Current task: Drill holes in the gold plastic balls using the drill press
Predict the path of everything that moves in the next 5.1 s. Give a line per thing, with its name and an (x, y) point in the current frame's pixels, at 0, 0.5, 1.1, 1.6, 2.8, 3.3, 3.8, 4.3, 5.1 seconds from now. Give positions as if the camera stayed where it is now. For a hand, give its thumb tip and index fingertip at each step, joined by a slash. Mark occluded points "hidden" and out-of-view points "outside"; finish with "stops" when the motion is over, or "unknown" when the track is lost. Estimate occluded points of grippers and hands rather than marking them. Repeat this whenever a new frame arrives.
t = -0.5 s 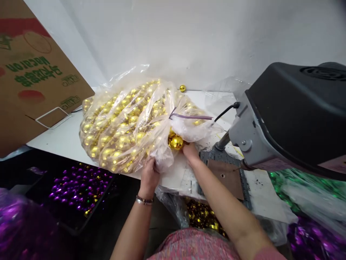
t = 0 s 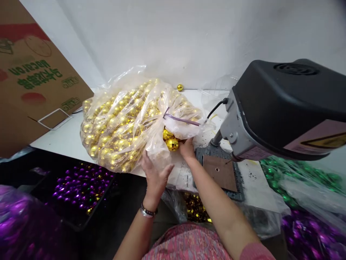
clear plastic bag of gold balls: (137, 125) (137, 124) (140, 122) (140, 122) (146, 117) (146, 125) (145, 114) (143, 120) (143, 124)
gold plastic ball: (172, 144) (177, 161) (176, 193) (175, 214) (108, 130) (110, 159) (123, 167) (141, 177) (186, 180)
left hand: (168, 160)/(144, 148) (157, 167)/(148, 155) (174, 199)/(171, 189) (175, 218)/(175, 203) (106, 121)/(107, 123) (108, 149)/(105, 149) (135, 135)/(130, 127) (134, 164)/(141, 165) (185, 181)/(183, 166)

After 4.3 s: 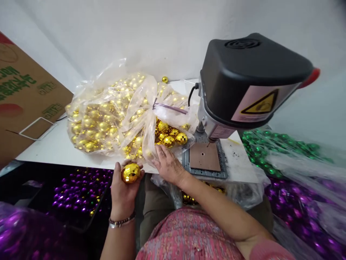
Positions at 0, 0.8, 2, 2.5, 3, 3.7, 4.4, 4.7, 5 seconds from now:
drill press lever with red knob: (310, 77) (310, 77) (310, 77) (310, 77) (310, 77) (310, 77) (310, 77) (310, 77) (301, 86)
gold plastic ball: (131, 173) (173, 168) (173, 171) (200, 176) (194, 165) (202, 148) (204, 150) stops
left hand: (121, 161)/(129, 162) (170, 169)/(170, 157) (180, 176)/(167, 165) (200, 189)/(193, 169) (199, 170)/(191, 158) (207, 155)/(201, 143) (209, 158)/(206, 145) stops
right hand: (153, 161)/(154, 146) (173, 143)/(176, 133) (182, 158)/(176, 148) (198, 181)/(197, 166) (202, 178)/(202, 163) (231, 176)/(224, 171) (330, 137)/(310, 130) outside/(344, 40) (338, 16)/(299, 47)

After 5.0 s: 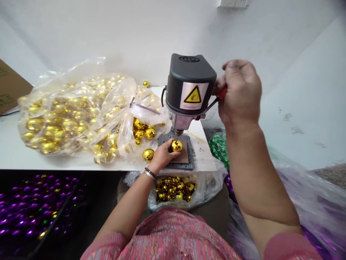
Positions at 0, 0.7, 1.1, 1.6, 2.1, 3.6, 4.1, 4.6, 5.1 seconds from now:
drill press lever with red knob: (222, 92) (216, 136) (214, 138) (212, 140) (222, 117) (225, 116) (227, 116) (225, 82) (223, 83)
gold plastic ball: (177, 146) (177, 146) (177, 146) (178, 147) (174, 154) hidden hidden hidden hidden
gold plastic ball: (148, 155) (148, 155) (148, 155) (148, 155) (148, 155) (159, 154) (163, 143) (171, 142) (176, 145)
left hand: (179, 152)/(177, 142) (178, 153)/(175, 140) (178, 153)/(175, 140) (179, 154)/(176, 141) (174, 163)/(173, 146) (159, 159)/(159, 149) (164, 143)/(160, 138) (174, 146)/(167, 137) (177, 152)/(177, 141)
right hand: (230, 54)/(221, 68) (228, 125)/(214, 123) (226, 129)/(216, 134) (227, 130)/(217, 135) (237, 92)/(223, 95) (235, 99)/(220, 99) (232, 101)/(219, 101) (222, 58)/(220, 67) (226, 58)/(217, 62)

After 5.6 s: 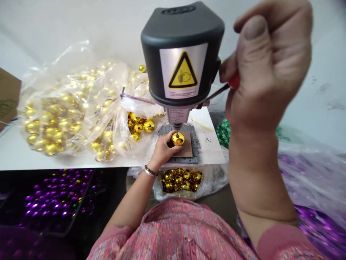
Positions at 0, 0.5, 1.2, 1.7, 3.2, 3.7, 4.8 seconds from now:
drill press lever with red knob: (237, 79) (221, 129) (214, 136) (232, 97) hidden (238, 49) (215, 135)
gold plastic ball: (149, 126) (149, 126) (149, 126) (149, 126) (171, 138) (178, 139) (178, 139)
left hand: (180, 147)/(178, 134) (180, 147)/(179, 134) (180, 148)/(178, 133) (177, 150)/(177, 135) (175, 144)/(171, 132) (179, 147)/(179, 132) (180, 147)/(180, 133)
right hand: (252, 14)/(243, 24) (234, 108)/(216, 107) (232, 131)/(220, 134) (261, 43)/(236, 60) unknown

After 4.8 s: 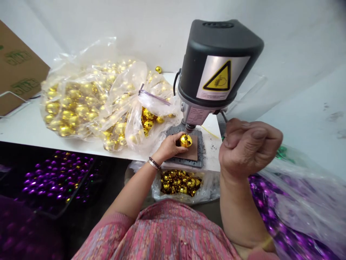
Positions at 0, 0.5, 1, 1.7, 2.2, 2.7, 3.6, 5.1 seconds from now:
drill press lever with red knob: (235, 137) (229, 138) (258, 105) (258, 107) (271, 71) (272, 70) (275, 68) (230, 145)
gold plastic ball: (186, 141) (186, 140) (179, 153) hidden hidden hidden hidden hidden
gold plastic ball: hidden hidden hidden (147, 112) (169, 136) (177, 137) (185, 140) (186, 141)
left hand: (187, 149)/(188, 135) (187, 149)/(189, 135) (173, 161)/(181, 142) (154, 115)/(149, 110) (168, 136)/(168, 129) (182, 139)/(177, 130) (187, 148)/(186, 132) (187, 149)/(185, 133)
right hand: (259, 131)/(241, 132) (255, 136)/(237, 138) (287, 61)/(267, 67) (287, 66)/(263, 75) (277, 23)/(272, 44) unknown

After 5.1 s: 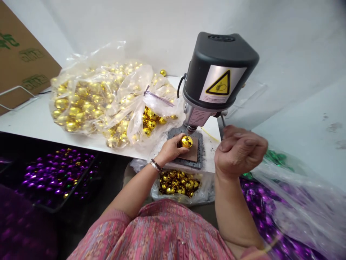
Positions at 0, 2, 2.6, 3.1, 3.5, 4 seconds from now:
drill press lever with red knob: (228, 144) (260, 75) (261, 73) (263, 74) (250, 123) (238, 135)
gold plastic ball: hidden (173, 138) (182, 139) (186, 142) stops
left hand: (187, 150)/(186, 135) (176, 138)/(176, 136) (184, 144)/(182, 134) (188, 149)/(187, 135) (187, 149)/(188, 137) (187, 149)/(188, 138)
right hand: (251, 139)/(235, 139) (265, 36)/(264, 56) (268, 36)/(265, 58) (264, 38)/(265, 59) (269, 90)/(249, 100) (244, 126)/(234, 125)

